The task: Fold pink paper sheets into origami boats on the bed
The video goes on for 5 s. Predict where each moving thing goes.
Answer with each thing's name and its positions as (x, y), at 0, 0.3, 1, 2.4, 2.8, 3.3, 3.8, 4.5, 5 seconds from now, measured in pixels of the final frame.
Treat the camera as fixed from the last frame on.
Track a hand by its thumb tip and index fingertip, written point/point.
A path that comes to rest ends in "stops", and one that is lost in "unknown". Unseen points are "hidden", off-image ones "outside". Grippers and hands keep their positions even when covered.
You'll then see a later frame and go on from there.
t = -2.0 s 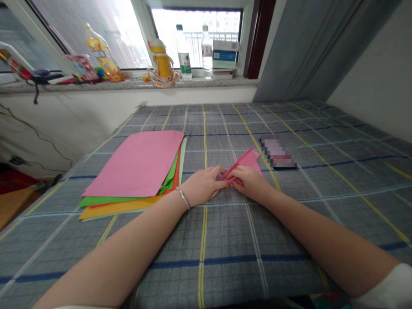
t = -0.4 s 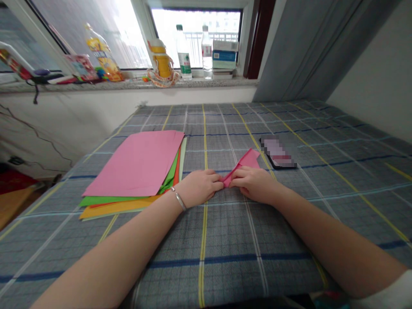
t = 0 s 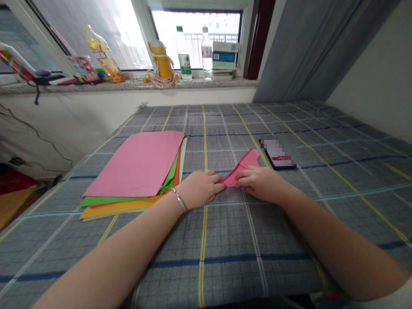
folded pink origami paper: (243, 167) (243, 168) (244, 164) (236, 159) (231, 163) (226, 159) (220, 168) stops
left hand: (218, 193)/(220, 190) (219, 192)/(221, 189) (225, 191)/(232, 185) (219, 177)/(227, 167) (221, 176)/(226, 174) (234, 192)/(242, 179) (232, 197)/(242, 192) (228, 187)/(237, 183) (228, 187)/(236, 185)
right hand: (246, 185)/(237, 188) (244, 186)/(241, 187) (237, 185)/(234, 183) (247, 166)/(255, 140) (241, 172)/(242, 159) (237, 170)/(239, 167) (238, 172)/(237, 167) (242, 178)/(236, 173) (255, 184)/(245, 184)

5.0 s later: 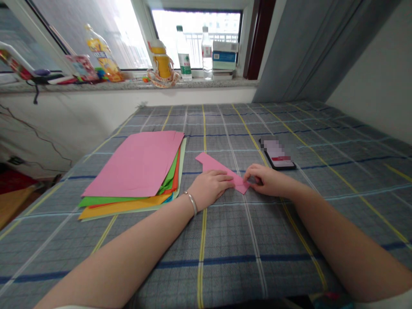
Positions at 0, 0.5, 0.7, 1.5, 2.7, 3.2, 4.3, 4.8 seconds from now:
folded pink origami paper: (220, 171) (219, 169) (218, 168) (216, 169) (216, 167) (218, 168) (219, 172) (212, 162)
left hand: (228, 188)/(235, 186) (226, 185)/(233, 179) (226, 185)/(232, 181) (225, 188)/(236, 184) (233, 191)/(238, 184) (224, 191)/(232, 185) (214, 172)/(203, 158) (214, 163)/(207, 146)
right hand: (255, 185)/(245, 185) (250, 185)/(241, 185) (244, 184)/(240, 185) (239, 179)/(245, 181) (240, 180)/(240, 170) (247, 181)/(242, 170) (235, 181)/(240, 176) (240, 174)/(242, 174)

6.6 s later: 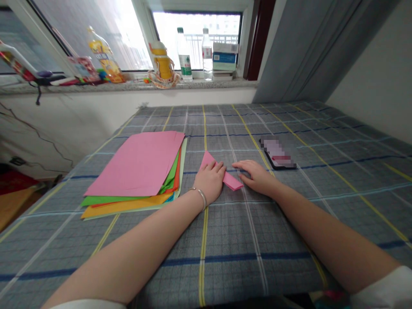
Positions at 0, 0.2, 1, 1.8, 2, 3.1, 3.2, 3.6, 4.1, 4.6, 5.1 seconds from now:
left hand: (221, 177)/(226, 167) (223, 181)/(227, 168) (231, 183)/(232, 171) (226, 181)/(232, 182) (230, 181)/(235, 178) (227, 181)/(233, 179) (227, 181)/(233, 178) (228, 181)/(236, 177) (227, 182)/(235, 180) (228, 184)/(236, 185) (226, 183)/(238, 183)
right hand: (241, 176)/(231, 167) (247, 181)/(231, 170) (244, 188)/(230, 173) (241, 176)/(236, 175) (248, 174)/(237, 172) (238, 176)/(240, 178) (238, 175)/(241, 175) (242, 174)/(240, 169) (245, 181)/(243, 177) (246, 182)/(243, 180) (242, 177)/(244, 181)

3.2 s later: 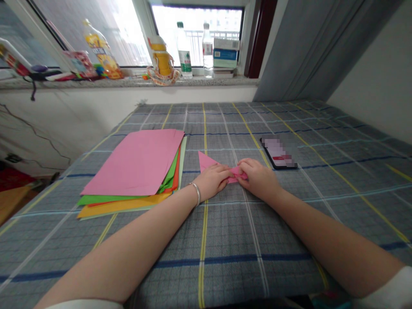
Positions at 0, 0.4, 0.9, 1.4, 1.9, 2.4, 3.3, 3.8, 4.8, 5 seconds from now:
folded pink origami paper: (219, 168) (219, 168) (219, 168) (218, 168) (219, 167) (218, 167) (220, 169) (219, 165) (235, 163) (236, 165)
left hand: (228, 180)/(233, 178) (229, 181)/(237, 177) (227, 182)/(236, 180) (228, 184)/(236, 184) (226, 183)/(239, 183) (227, 185)/(237, 185) (224, 186)/(227, 184) (226, 179)/(229, 166) (230, 181)/(237, 168) (231, 185)/(236, 168)
right hand: (238, 175)/(241, 175) (243, 174)/(241, 168) (245, 180)/(243, 176) (246, 181)/(244, 180) (243, 176)/(245, 181) (240, 178)/(240, 171) (241, 176)/(243, 176) (237, 176)/(241, 177) (235, 187)/(234, 188) (233, 190)/(234, 191)

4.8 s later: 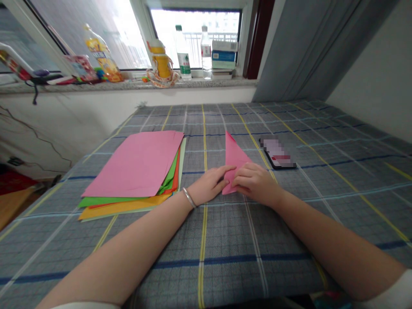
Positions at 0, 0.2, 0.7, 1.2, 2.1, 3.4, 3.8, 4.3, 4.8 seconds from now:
left hand: (229, 181)/(236, 169) (230, 185)/(235, 168) (223, 195)/(230, 175) (229, 191)/(231, 175) (228, 191)/(231, 175) (219, 196)/(226, 198) (215, 195)/(224, 201) (219, 177)/(221, 178) (229, 163)/(232, 155)
right hand: (234, 187)/(233, 189) (233, 191)/(233, 192) (231, 188)/(233, 188) (228, 188)/(232, 187) (232, 188)/(231, 175) (239, 185)/(235, 170) (241, 183)/(236, 164) (245, 178)/(241, 155) (233, 159)/(244, 146)

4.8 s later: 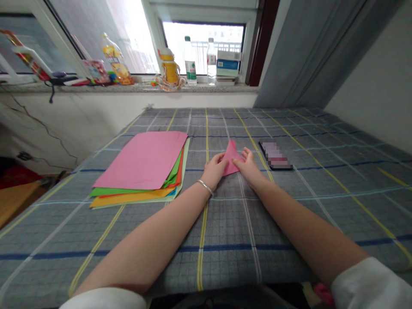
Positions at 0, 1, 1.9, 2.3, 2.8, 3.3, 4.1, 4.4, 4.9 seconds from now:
folded pink origami paper: (232, 160) (239, 166) (232, 167) (234, 164) (232, 169) (232, 175) stops
left hand: (229, 162)/(232, 154) (242, 171)/(236, 149) (232, 166)/(236, 147) (227, 158)/(231, 146) (224, 168)/(227, 160) (218, 169)/(224, 161) (216, 174)/(222, 165) (216, 174)/(221, 167) (232, 181)/(230, 166)
right hand: (233, 158)/(244, 147) (237, 160)/(239, 143) (235, 169)/(227, 152) (242, 163)/(237, 152) (244, 163)/(240, 165) (251, 172)/(248, 172) (247, 176)/(246, 180) stops

